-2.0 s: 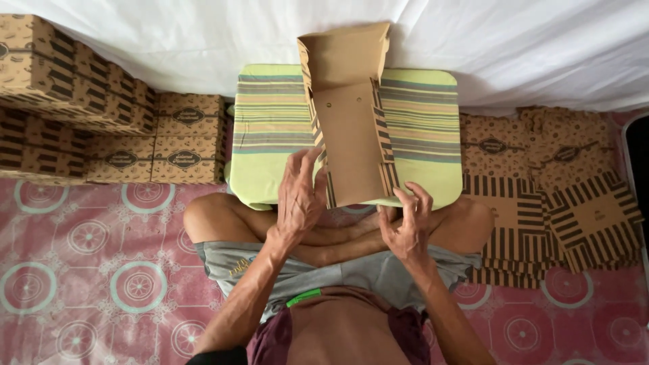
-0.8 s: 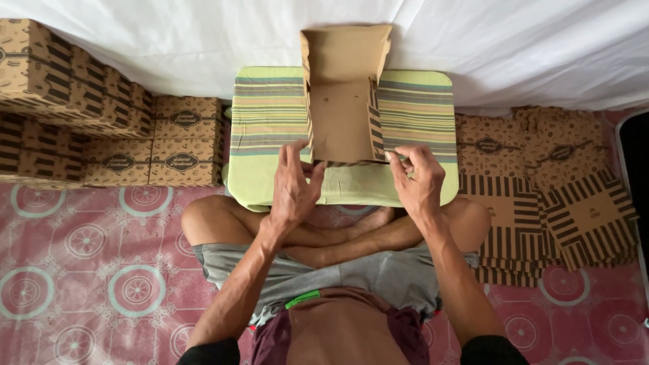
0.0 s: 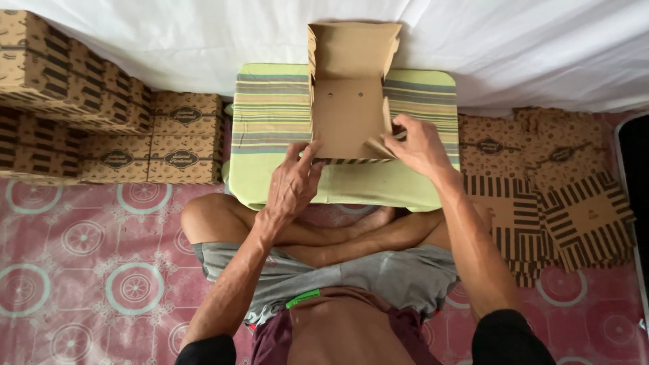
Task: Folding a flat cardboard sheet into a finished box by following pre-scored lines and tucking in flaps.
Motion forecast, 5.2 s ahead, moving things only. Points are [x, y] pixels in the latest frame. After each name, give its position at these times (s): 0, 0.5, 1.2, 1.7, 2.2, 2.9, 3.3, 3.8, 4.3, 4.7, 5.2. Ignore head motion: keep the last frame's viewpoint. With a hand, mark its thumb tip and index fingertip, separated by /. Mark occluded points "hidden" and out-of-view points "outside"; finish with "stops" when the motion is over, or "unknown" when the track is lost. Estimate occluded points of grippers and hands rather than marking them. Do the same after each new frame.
left hand: [321, 164]/[322, 141] [324, 163]/[326, 142] [329, 167]/[324, 156] [367, 188]/[361, 185] [362, 192]/[358, 163] [345, 161]/[343, 176] [343, 162]/[341, 173] [342, 176]/[330, 174] [343, 183]/[330, 174] [345, 180]/[331, 174] [344, 176]/[332, 174]
right hand: [380, 138]/[392, 127] [384, 157]/[389, 121] [390, 163]/[393, 151] [408, 152]/[407, 132] [372, 185]/[366, 176] [367, 182]/[358, 175] [361, 182]/[360, 175] [360, 176]/[361, 177] stops

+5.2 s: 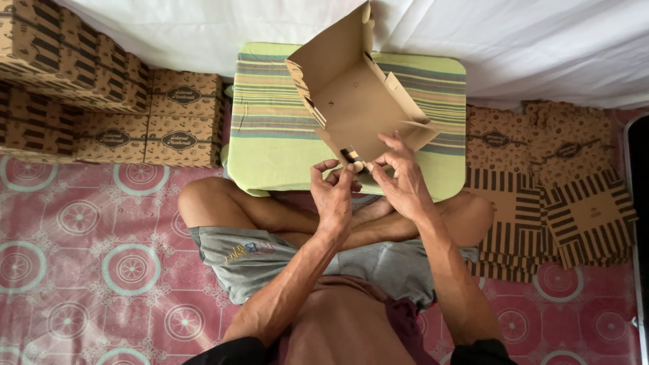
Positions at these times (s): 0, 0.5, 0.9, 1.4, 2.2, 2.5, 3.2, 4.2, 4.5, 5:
left hand: [351, 167]/[338, 164] [351, 167]/[338, 163] [354, 165]/[342, 162] [357, 166]/[347, 164] [359, 164]/[356, 170] [354, 164]/[359, 176] [356, 165]/[362, 179] [356, 163]/[380, 163] [359, 161]/[377, 163] [362, 156]/[368, 163]
right hand: [368, 168]/[371, 172] [369, 167]/[370, 169] [368, 167]/[370, 169] [371, 167]/[369, 166] [373, 165]/[368, 157] [372, 168]/[366, 163] [368, 164]/[360, 160] [378, 157]/[373, 150] [369, 160]/[372, 156] [372, 177]/[375, 171]

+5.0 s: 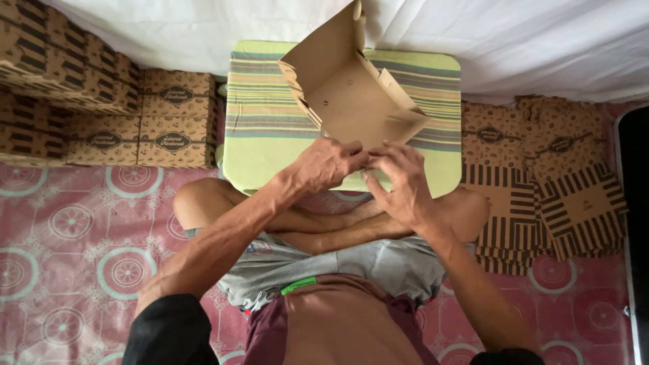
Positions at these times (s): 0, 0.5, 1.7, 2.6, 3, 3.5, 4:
brown cardboard box with striped sides: [348, 87] [351, 96] [335, 96] [333, 102] stops
left hand: [353, 153]/[358, 160] [298, 141]/[299, 124] [313, 128]/[302, 124] [308, 156]/[308, 157] [324, 145]/[306, 147] [319, 153]/[308, 155] [322, 151]/[308, 153]
right hand: [363, 174]/[366, 168] [380, 173]/[383, 172] [339, 160]/[335, 156] [333, 153]/[325, 151] [334, 153]/[326, 146] [335, 148]/[324, 143] [330, 146]/[323, 143]

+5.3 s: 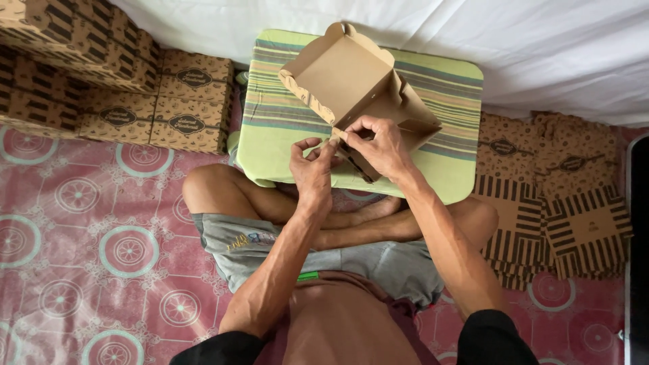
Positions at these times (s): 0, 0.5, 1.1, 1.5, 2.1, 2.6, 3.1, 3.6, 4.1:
left hand: [333, 142]/[318, 141] [340, 143]/[327, 141] [339, 143]/[330, 145] [337, 145]/[340, 155] [338, 148]/[344, 152] [326, 144]/[333, 148] stops
right hand: [345, 139]/[344, 135] [343, 134]/[344, 135] [348, 135]/[349, 139] [348, 135]/[348, 140] [348, 146]/[350, 143] [338, 142]/[348, 148] [336, 143]/[344, 152] [336, 140]/[345, 151] [405, 106]/[419, 87]

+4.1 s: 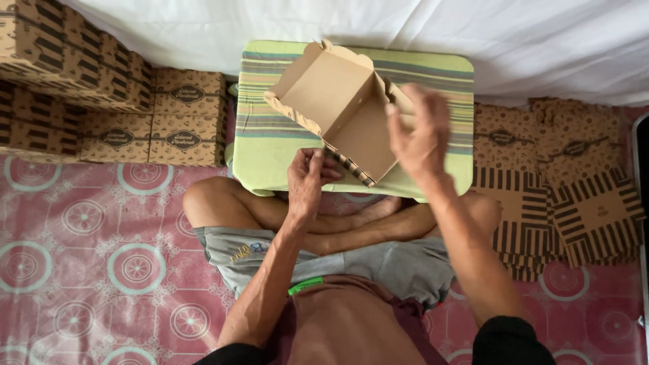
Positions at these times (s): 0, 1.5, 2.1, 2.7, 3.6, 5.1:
brown cardboard box with striped sides: [347, 109] [367, 74] [366, 78] [360, 83] stops
left hand: [317, 152]/[324, 156] [333, 103]/[329, 99] [388, 136]/[371, 143] [363, 141]/[358, 147] [356, 150]/[350, 146] [350, 139]/[345, 142]
right hand: [389, 106]/[401, 86] [391, 139]/[387, 144] [395, 132]/[390, 143] [382, 156]/[381, 156] [370, 159]/[370, 158] [365, 155]/[365, 157]

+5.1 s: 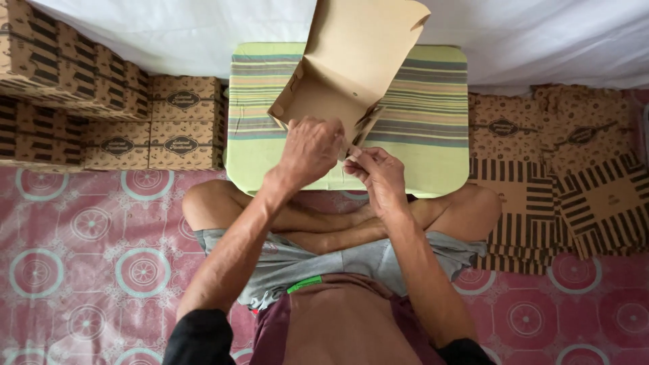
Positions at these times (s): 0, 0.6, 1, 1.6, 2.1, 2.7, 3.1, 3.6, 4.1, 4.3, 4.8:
left hand: [341, 136]/[336, 139] [343, 147]/[341, 145] [346, 150]/[348, 146] [342, 146]/[346, 145] [340, 110]/[334, 109] [346, 110]/[333, 112] [372, 110]/[369, 110] [365, 115]/[364, 116] stops
right hand: [357, 152]/[357, 153] [358, 152]/[358, 155] [356, 154]/[355, 156] [352, 162]/[349, 150] [361, 150]/[347, 144] [354, 152]/[349, 157] [381, 129]/[385, 126] [381, 127]/[388, 117] [375, 117]/[386, 117] stops

